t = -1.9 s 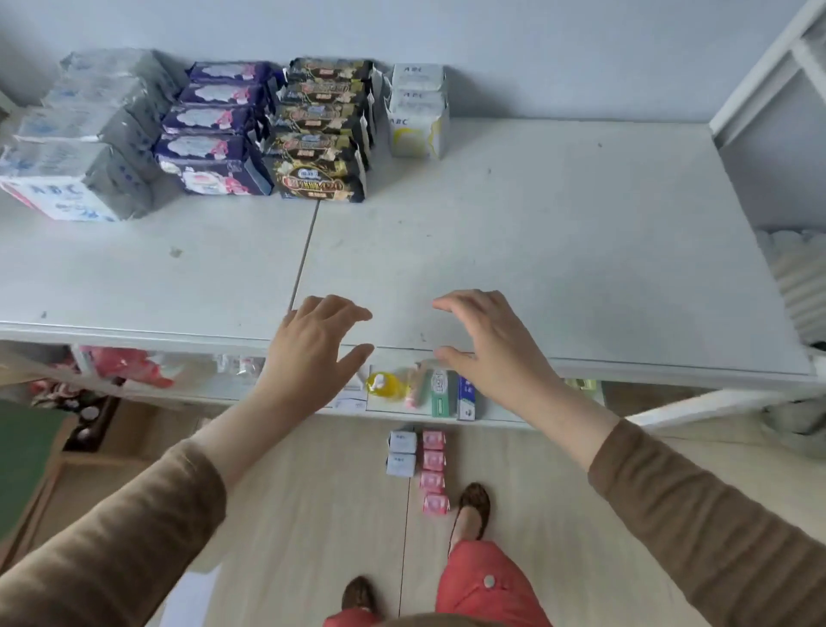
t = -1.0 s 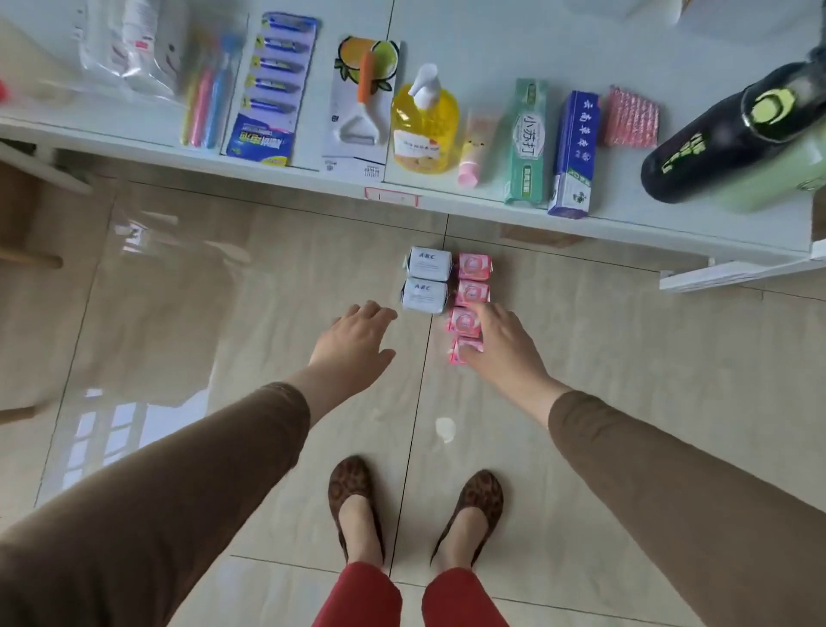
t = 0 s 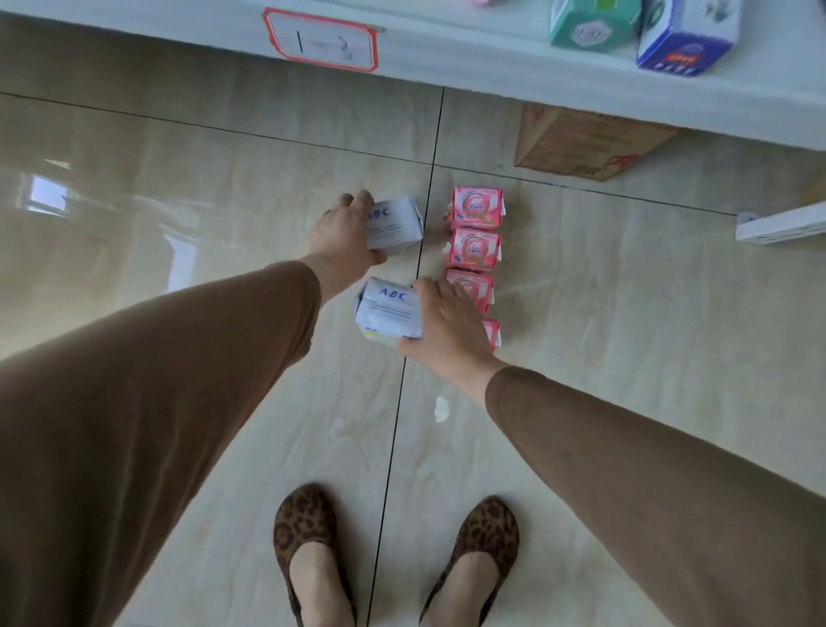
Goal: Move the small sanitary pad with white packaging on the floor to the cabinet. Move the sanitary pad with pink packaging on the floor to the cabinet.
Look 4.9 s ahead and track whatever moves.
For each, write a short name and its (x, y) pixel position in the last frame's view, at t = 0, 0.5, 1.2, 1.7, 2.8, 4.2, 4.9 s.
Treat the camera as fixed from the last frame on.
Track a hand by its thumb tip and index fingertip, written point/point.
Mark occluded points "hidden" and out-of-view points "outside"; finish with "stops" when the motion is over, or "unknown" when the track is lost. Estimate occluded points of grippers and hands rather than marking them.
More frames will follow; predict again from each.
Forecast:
pink sanitary pad pack: (490, 335) (490, 335) (490, 335) (490, 335) (490, 335) (490, 335) (458, 344)

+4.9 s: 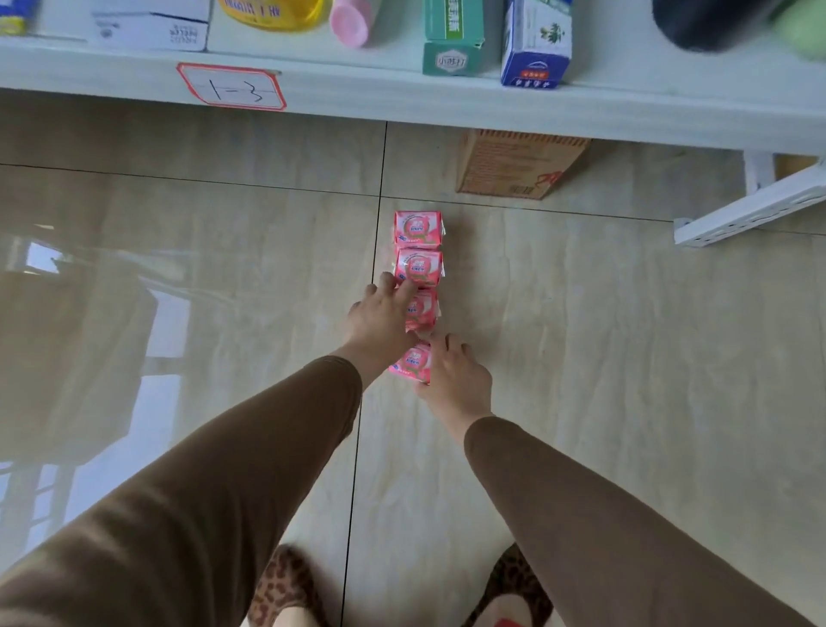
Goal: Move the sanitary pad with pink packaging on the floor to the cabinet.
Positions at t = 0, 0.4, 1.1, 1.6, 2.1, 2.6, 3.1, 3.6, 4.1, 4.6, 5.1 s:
pink sanitary pad pack: (419, 308) (402, 342) hidden hidden hidden hidden hidden hidden hidden hidden hidden
pink sanitary pad pack: (412, 361) (461, 396) hidden hidden hidden hidden hidden hidden hidden hidden hidden
left hand: (413, 336)/(407, 289) (398, 367)/(386, 324) unknown
right hand: (426, 381)/(436, 342) (482, 429)/(496, 393) unknown

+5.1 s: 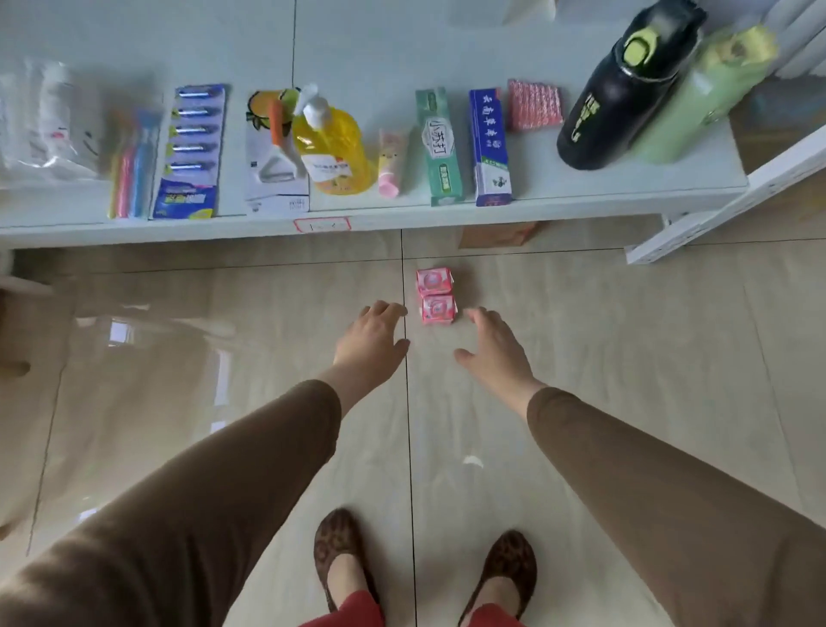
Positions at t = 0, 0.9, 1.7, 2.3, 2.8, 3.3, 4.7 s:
pink sanitary pad pack: (435, 281) (440, 283) (279, 47) hidden hidden hidden hidden
pink sanitary pad pack: (438, 309) (437, 324) (628, 58) hidden hidden hidden hidden
left hand: (404, 337)/(404, 308) (437, 300)/(433, 273) (341, 156)/(294, 7) unknown
right hand: (460, 350)/(466, 315) (434, 338)/(449, 310) (597, 67)/outside unknown

